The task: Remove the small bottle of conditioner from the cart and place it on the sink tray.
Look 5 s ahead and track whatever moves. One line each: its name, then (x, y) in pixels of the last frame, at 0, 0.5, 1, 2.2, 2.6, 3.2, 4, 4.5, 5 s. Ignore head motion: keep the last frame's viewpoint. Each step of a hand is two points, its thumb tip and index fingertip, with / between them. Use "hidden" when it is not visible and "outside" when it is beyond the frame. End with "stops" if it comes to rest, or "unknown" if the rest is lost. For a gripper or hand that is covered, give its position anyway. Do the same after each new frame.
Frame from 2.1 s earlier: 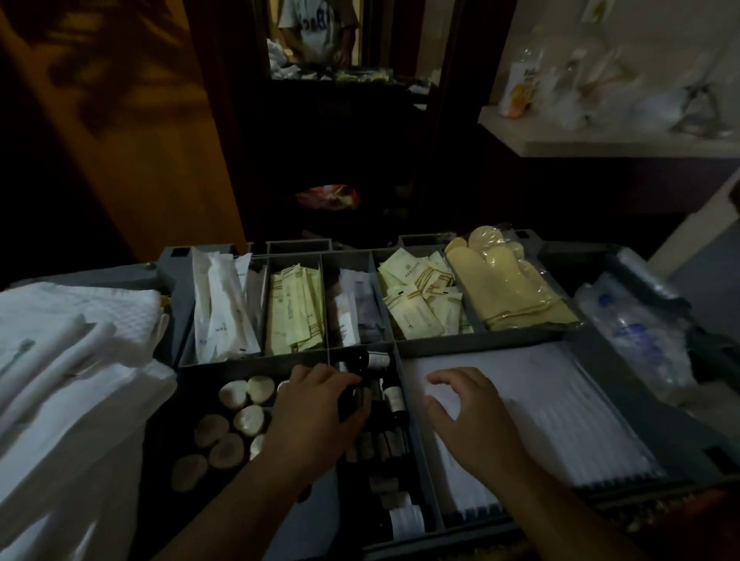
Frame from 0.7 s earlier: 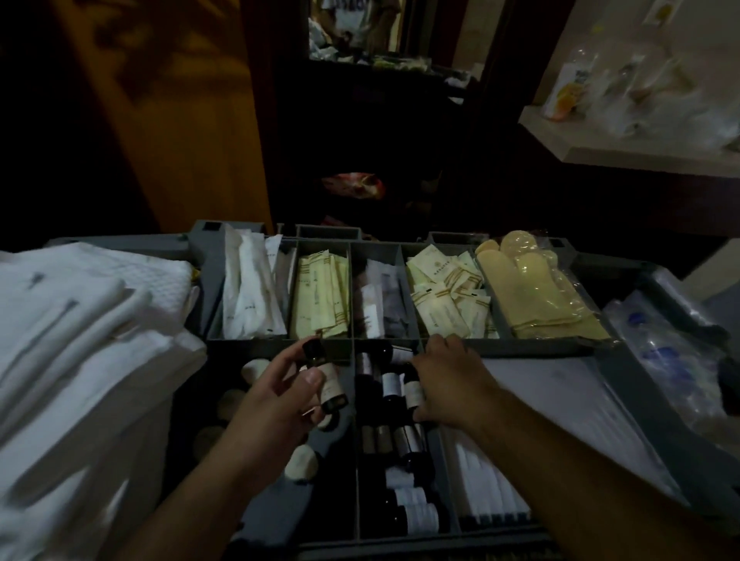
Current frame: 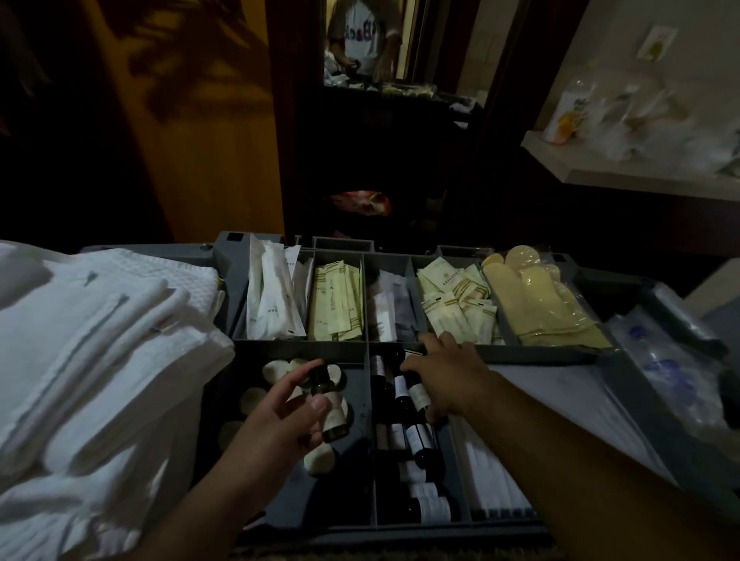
small dark bottle with pale label: (328, 405) (325, 405) (341, 401) (306, 358) (245, 374) hidden hidden hidden hidden
small dark bottle with pale label: (419, 394) (424, 394) (427, 406) (398, 337) (323, 322) outside hidden hidden hidden
left hand: (327, 402)/(324, 363) (323, 403)/(320, 363) (338, 401)/(339, 361) (301, 355)/(312, 326) (263, 389)/(237, 338) unknown
right hand: (432, 422)/(402, 366) (421, 426)/(419, 373) (423, 443)/(411, 381) (395, 343)/(395, 309) (340, 329)/(311, 300) unknown

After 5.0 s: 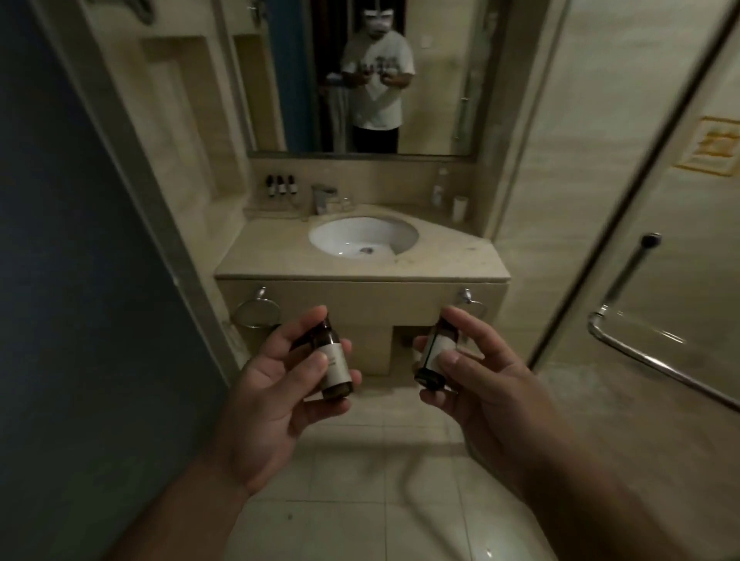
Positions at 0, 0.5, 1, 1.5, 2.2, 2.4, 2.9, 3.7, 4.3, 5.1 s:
small dark bottle with pale label: (331, 361) (319, 210) (302, 185) (276, 158) (268, 149) (271, 161) (273, 171) (283, 188) stops
small dark bottle with pale label: (438, 353) (391, 209) (353, 180) (316, 146) (301, 144) (304, 155) (302, 167) (299, 178) (296, 177) (296, 187)
left hand: (332, 371)/(329, 311) (319, 203)/(319, 186) (306, 174)/(299, 167) (276, 158)/(271, 141) (268, 146)/(264, 136) (270, 160)/(267, 147) (276, 168)/(271, 163) (286, 186)/(279, 181) (285, 182)/(275, 175) (280, 182)/(275, 178)
right hand: (440, 360)/(436, 313) (394, 215)/(393, 190) (356, 182)/(355, 169) (319, 147)/(313, 138) (301, 144)/(306, 135) (305, 155)/(308, 147) (301, 168)/(300, 166) (296, 182)/(299, 175) (294, 183)/(294, 173) (293, 188)/(294, 185)

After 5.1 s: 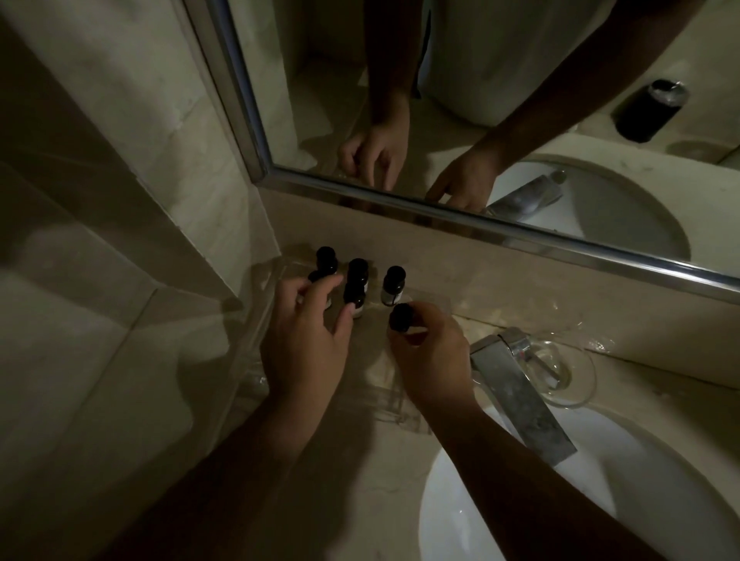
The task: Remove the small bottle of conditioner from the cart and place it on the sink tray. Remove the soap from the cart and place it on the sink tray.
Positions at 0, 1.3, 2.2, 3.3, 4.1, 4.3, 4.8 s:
small dark bottle with pale label: (402, 323) (386, 309) (386, 309) (386, 309) hidden hidden hidden
left hand: (352, 309)/(337, 280) (324, 321)/(308, 289) (374, 402)/(382, 352) unknown
right hand: (394, 324)/(397, 306) (388, 325)/(401, 312) (560, 410)/(541, 437) unknown

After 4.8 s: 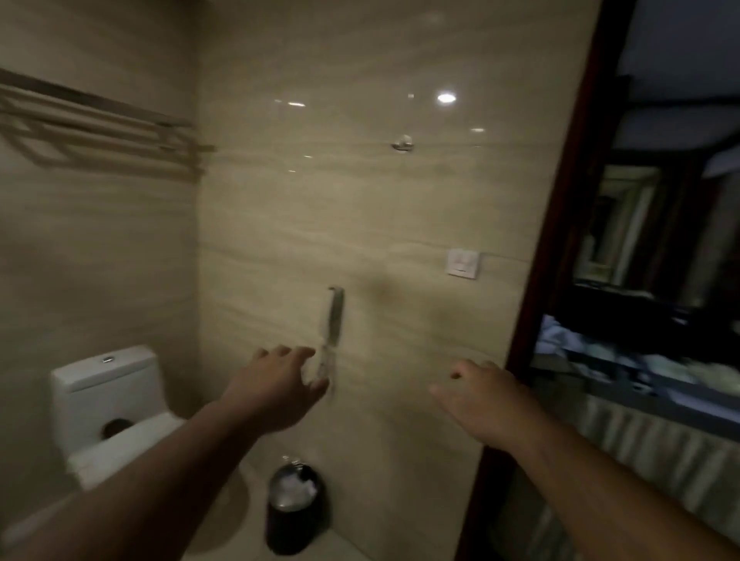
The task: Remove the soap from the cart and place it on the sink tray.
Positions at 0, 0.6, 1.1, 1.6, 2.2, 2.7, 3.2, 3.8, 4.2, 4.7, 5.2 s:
small heart-shaped wrapped soap: hidden hidden hidden hidden (602, 370) (602, 370) (600, 368) (594, 375) (607, 355) (619, 357) (620, 353)
small heart-shaped wrapped soap: hidden hidden hidden hidden (578, 373) (578, 373) (578, 373) (578, 373) (578, 373) (579, 374) (592, 355)
left hand: (331, 376)/(316, 345) (588, 361)/(571, 339) (605, 352)/(595, 337) (622, 343)/(616, 336) (597, 350)/(590, 344) (594, 361)/(589, 350) (587, 351)/(582, 342) (589, 357)/(581, 348) (589, 364)/(585, 358) (581, 375)/(582, 374) (600, 356)/(593, 351)
right hand: (428, 383)/(445, 375) (673, 382)/(686, 382) (682, 375)/(692, 381) (677, 362)/(685, 364) (643, 362)/(642, 362) (626, 367)/(625, 365) (600, 367)/(598, 368) (599, 375)/(596, 373) (605, 357)/(601, 351) (617, 357)/(615, 354) (618, 355)/(617, 350)

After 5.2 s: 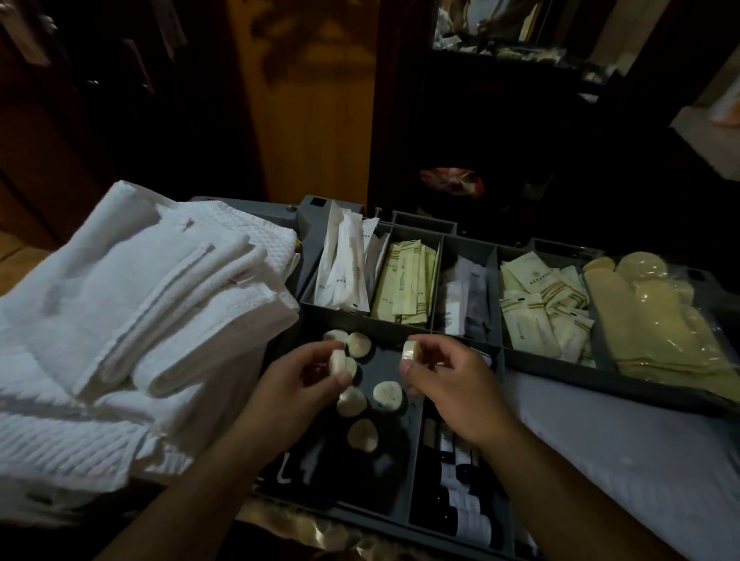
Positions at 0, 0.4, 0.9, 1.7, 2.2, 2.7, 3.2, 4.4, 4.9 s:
small heart-shaped wrapped soap: (410, 353) (399, 331) (338, 339) hidden hidden hidden hidden hidden hidden
small heart-shaped wrapped soap: (338, 363) (305, 336) (230, 373) hidden hidden hidden hidden hidden hidden
left hand: (350, 377)/(345, 345) (289, 334)/(305, 302) (207, 393)/(227, 343) unknown
right hand: (402, 362)/(406, 340) (401, 352)/(397, 306) (358, 356)/(340, 309) unknown

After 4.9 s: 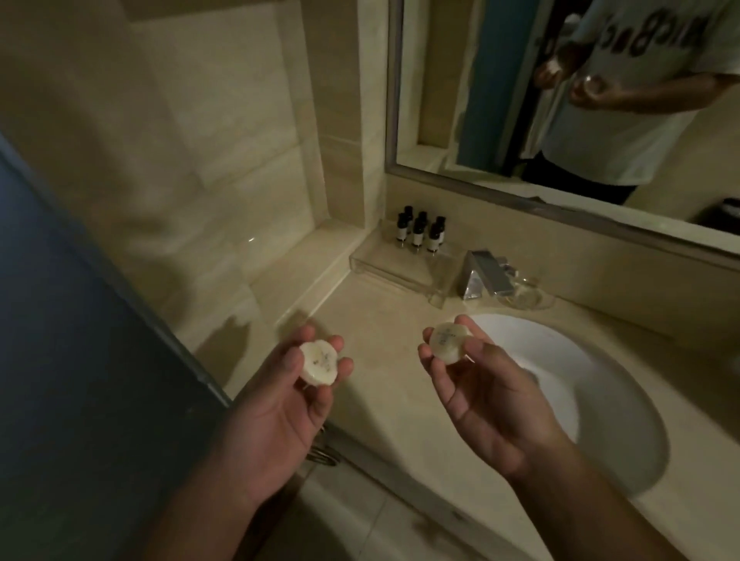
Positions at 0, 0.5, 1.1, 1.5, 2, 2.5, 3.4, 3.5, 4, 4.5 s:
small heart-shaped wrapped soap: (450, 342) (460, 263) (465, 271) (464, 274) (448, 284) (436, 290) (423, 301) (423, 301) (440, 309) (413, 296)
small heart-shaped wrapped soap: (317, 362) (374, 276) (400, 279) (396, 272) (377, 297) (364, 307) (357, 303) (359, 297) (364, 275) (360, 270)
clear acrylic tray drawer: (400, 268) (400, 268) (400, 264) (398, 265) (386, 280) (377, 289) (376, 303) stops
left hand: (302, 366)/(318, 336) (371, 263)/(383, 272) (397, 272)/(403, 277) (399, 262)/(401, 275) (378, 290)/(385, 300) (361, 298)/(375, 314) (362, 293)/(359, 290) (367, 282)/(361, 274) (369, 283)/(363, 265) (367, 278)/(358, 264)
right hand: (464, 347)/(453, 315) (468, 261)/(464, 260) (464, 262)/(467, 272) (464, 265)/(467, 275) (446, 282)/(450, 280) (433, 282)/(438, 288) (425, 300)/(427, 295) (424, 300)/(426, 295) (440, 306)/(441, 304) (415, 293)/(417, 287)

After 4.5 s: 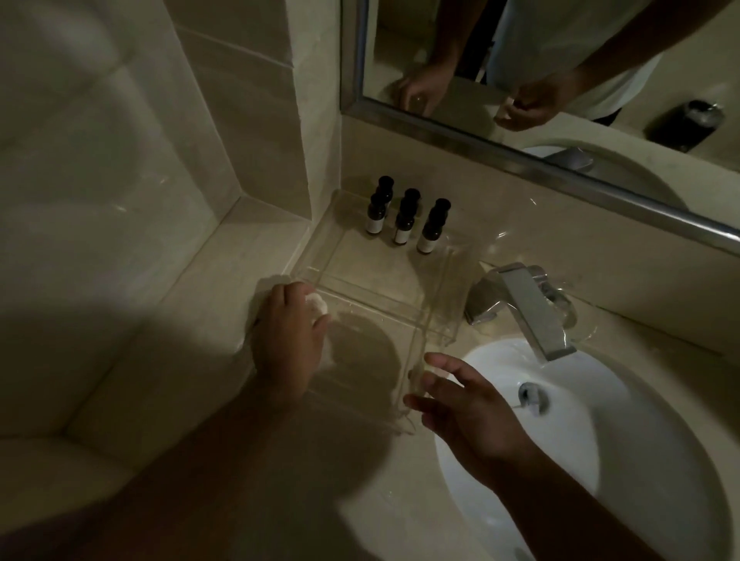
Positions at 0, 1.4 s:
left hand: (328, 318)/(310, 295) (394, 309)/(377, 277)
right hand: (424, 378)/(421, 358) (452, 350)/(456, 350)

